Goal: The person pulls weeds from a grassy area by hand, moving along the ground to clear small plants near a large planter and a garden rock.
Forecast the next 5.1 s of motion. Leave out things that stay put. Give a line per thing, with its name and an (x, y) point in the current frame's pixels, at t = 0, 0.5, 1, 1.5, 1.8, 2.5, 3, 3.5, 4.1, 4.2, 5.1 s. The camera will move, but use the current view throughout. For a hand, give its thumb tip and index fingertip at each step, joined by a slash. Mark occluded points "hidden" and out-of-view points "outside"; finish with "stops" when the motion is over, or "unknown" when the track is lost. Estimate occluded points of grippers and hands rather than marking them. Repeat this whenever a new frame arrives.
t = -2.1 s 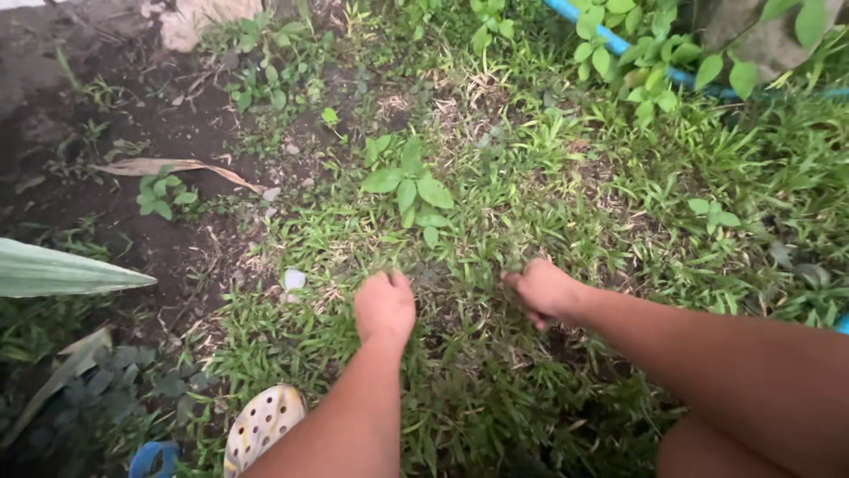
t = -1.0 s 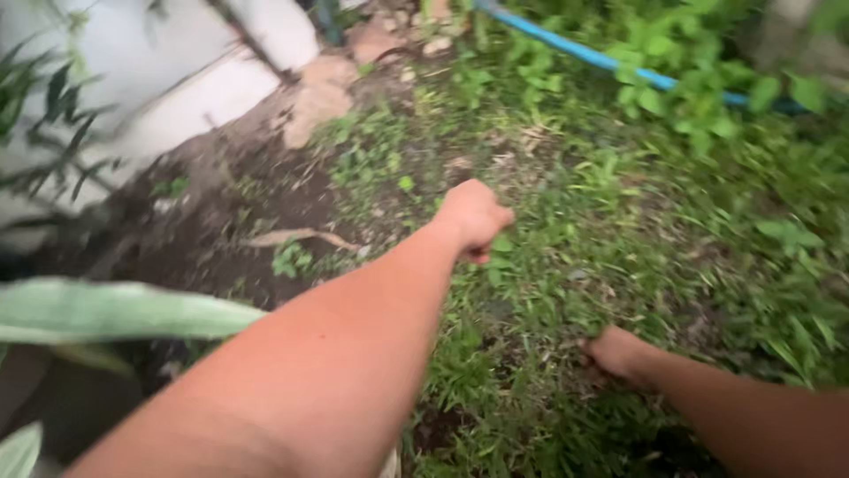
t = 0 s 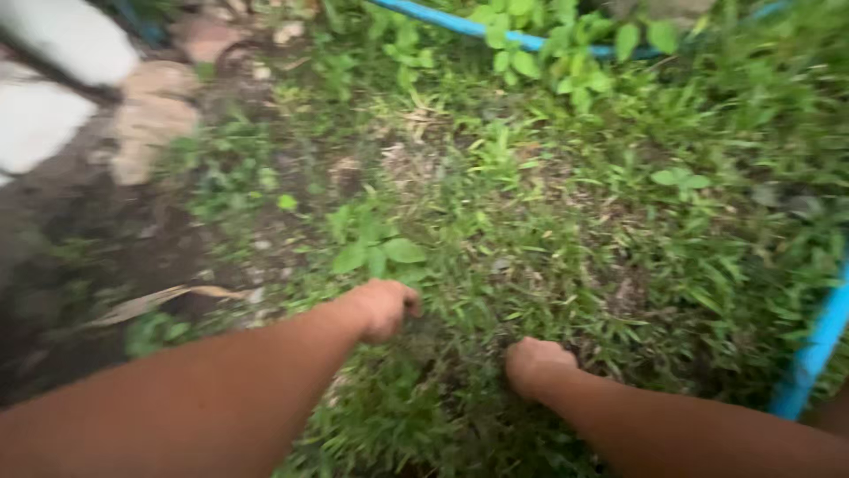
bunch of broad-leaved weeds and grass: (377, 252) (377, 252) (303, 289) (330, 378) (360, 401) (444, 300) (404, 324) (360, 330) (396, 306) (401, 299) (423, 296)
left hand: (392, 326)/(410, 308) (362, 287)/(376, 255) (371, 281)/(359, 281) (362, 343)/(359, 344) (413, 359)/(406, 365) (339, 263)/(336, 256) (340, 265)/(334, 225) (301, 270)/(310, 243) (319, 244)/(324, 228) (315, 249)/(322, 248) (307, 299)/(299, 286)
right hand: (523, 369)/(521, 369) (508, 386)/(519, 393) (380, 347)/(398, 346) (419, 304)/(419, 327) (399, 326)/(386, 341) (445, 222)/(442, 230) (416, 261)/(427, 260) (374, 269)/(393, 268) (396, 254)/(416, 252) (401, 244)/(419, 244) (414, 264)/(424, 262)

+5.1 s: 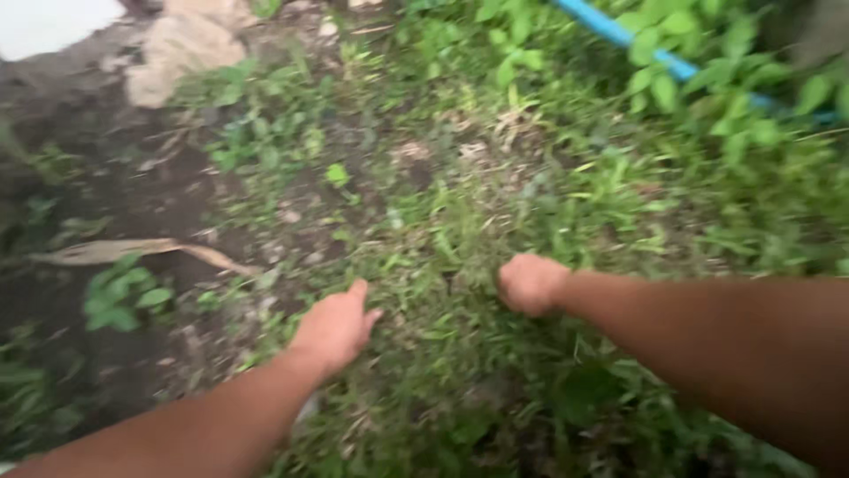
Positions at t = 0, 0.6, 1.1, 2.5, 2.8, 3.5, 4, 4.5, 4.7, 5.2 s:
bunch of broad-leaved weeds and grass: (557, 352) (576, 357) (582, 285) (607, 280) (589, 292) (545, 273) (530, 272) (502, 261) (527, 241) (465, 280)
left hand: (383, 311)/(372, 291) (435, 263)/(434, 263) (410, 275)/(397, 282) (475, 221)/(450, 225) (452, 225)/(445, 225) (443, 193)/(420, 195) (479, 224)/(468, 225) (402, 202)/(387, 208) (458, 244)/(453, 247) (416, 183)/(372, 196)
right hand: (514, 295)/(523, 295) (551, 276)/(567, 289) (521, 223)/(563, 218) (574, 228)/(571, 227) (550, 232)/(572, 247) (512, 199)/(539, 229) (466, 202)/(496, 202) (466, 213)/(466, 211) (493, 162)/(519, 178) (452, 250)/(455, 250)

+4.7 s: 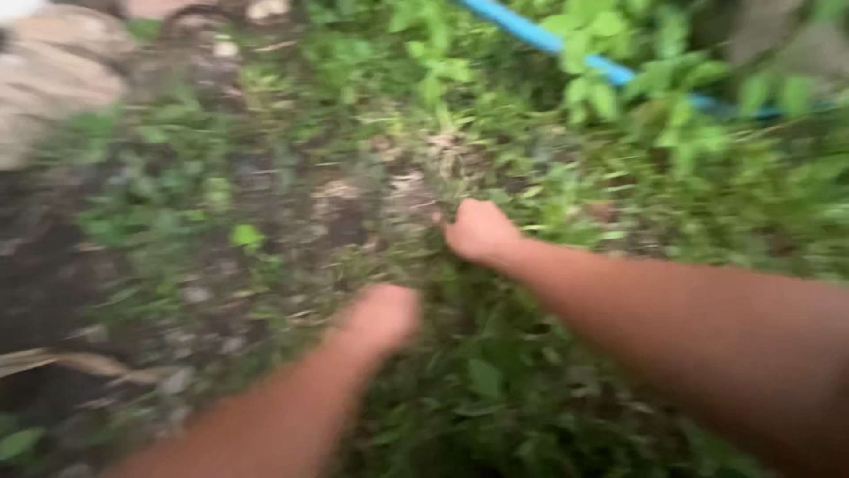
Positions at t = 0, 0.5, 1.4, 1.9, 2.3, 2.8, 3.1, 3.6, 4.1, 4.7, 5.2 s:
bunch of broad-leaved weeds and grass: (480, 305) (414, 360) (354, 368) (397, 314) (474, 290) (503, 302) (549, 291) (529, 350) (531, 267) (516, 267) (555, 310)
left hand: (401, 315)/(396, 317) (336, 261)/(283, 279) (299, 353)/(255, 364) (329, 321)/(317, 328) (357, 253)/(312, 271) (431, 250)/(421, 260) (425, 242)/(399, 274) (437, 310)/(429, 304) (452, 209)/(452, 221) (436, 259)/(425, 277) (497, 208)/(467, 232)
right hand: (429, 217)/(462, 229) (394, 326)/(398, 322) (336, 328)/(354, 318) (393, 270)/(411, 264) (455, 256)/(463, 253) (482, 253)/(502, 258) (500, 238)/(536, 218) (511, 322)/(517, 314) (523, 230)/(541, 237) (497, 238)/(503, 232) (521, 299)/(505, 296)

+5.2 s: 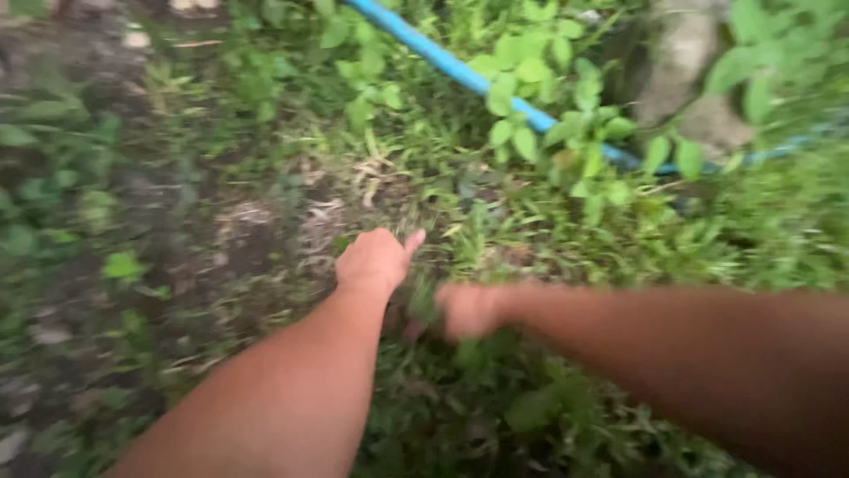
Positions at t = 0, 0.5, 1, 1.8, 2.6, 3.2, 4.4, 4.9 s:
bunch of broad-leaved weeds and grass: (471, 345) (509, 246) (496, 286) (559, 180) (568, 198) (592, 245) (480, 261) (504, 322)
left hand: (416, 239)/(387, 261) (373, 264)/(369, 261) (386, 295)/(372, 284) (430, 266)/(420, 243) (376, 211)/(358, 207) (417, 222)/(406, 217) (372, 273)/(361, 270) (452, 208)/(452, 226)
right hand: (438, 334)/(424, 329) (520, 183)/(530, 195) (477, 266)/(482, 257) (580, 164)/(589, 158) (577, 172)/(572, 166) (557, 212)/(563, 210) (492, 243)/(481, 235) (470, 300)/(475, 296)

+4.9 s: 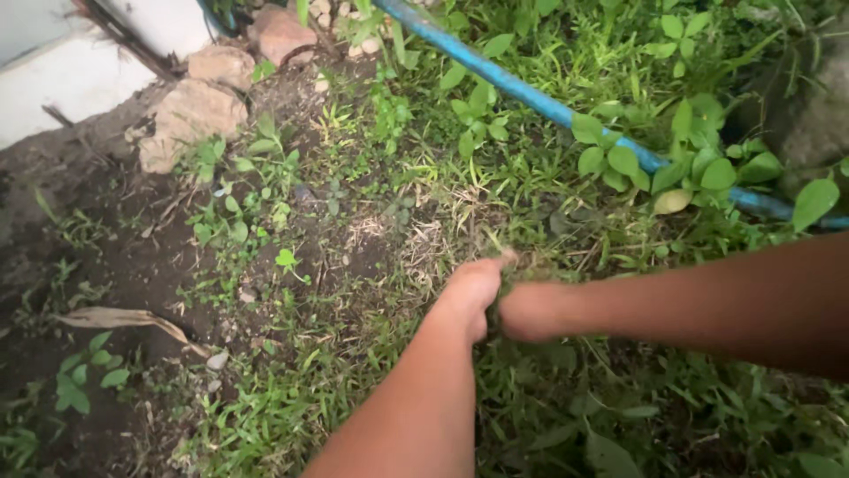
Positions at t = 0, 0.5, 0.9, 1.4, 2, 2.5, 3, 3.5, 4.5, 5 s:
bunch of broad-leaved weeds and grass: (550, 365) (562, 307) (537, 304) (406, 340) (309, 375) hidden hidden hidden hidden hidden
small dark green leafy weed: (89, 373) (89, 373) (89, 373) (89, 373) (89, 373) (89, 373) (20, 349) outside hidden hidden
small handful of grass and weeds: hidden hidden hidden hidden hidden hidden hidden hidden (250, 326) (311, 278)
left hand: (503, 246)/(507, 262) (489, 201)/(488, 201) (470, 281)/(467, 278) (340, 263)/(402, 280) (287, 337)/(280, 324) (265, 312)/(268, 311) (198, 255)/(205, 252) (95, 349)/(91, 322) (214, 259)/(209, 258) (288, 291)/(278, 295)
right hand: (518, 335)/(526, 332) (552, 248)/(557, 234) (528, 290)/(540, 277) (378, 300)/(394, 306) outside (326, 343)/(336, 325) (229, 301)/(278, 291) (278, 303)/(300, 305) (241, 341)/(263, 346) (306, 268)/(305, 277)

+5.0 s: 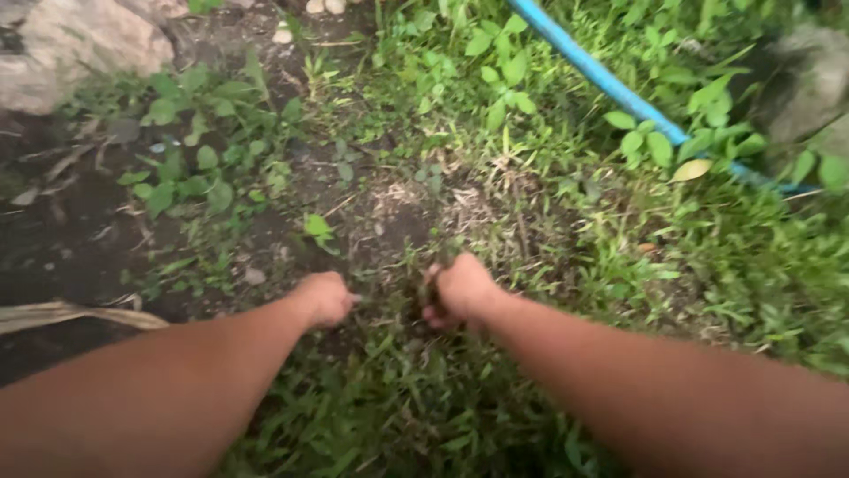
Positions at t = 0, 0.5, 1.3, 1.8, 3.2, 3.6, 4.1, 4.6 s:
small handful of grass and weeds: (435, 281) (422, 310) (425, 237) (423, 267) (476, 262) (487, 243) (496, 248) (474, 213)
left hand: (358, 300)/(336, 307) (348, 283)/(341, 232) (371, 269)/(353, 281) (382, 288)/(373, 300) (438, 257)/(413, 272) (413, 250)/(395, 262) (451, 159)/(440, 174) (312, 209)/(288, 213)
right hand: (429, 270)/(425, 282) (418, 309)/(426, 317) (404, 218)/(443, 232) (420, 271)/(442, 266) (465, 255)/(472, 263) (468, 214)/(490, 239) (446, 189)/(467, 212) (471, 200)/(483, 218)

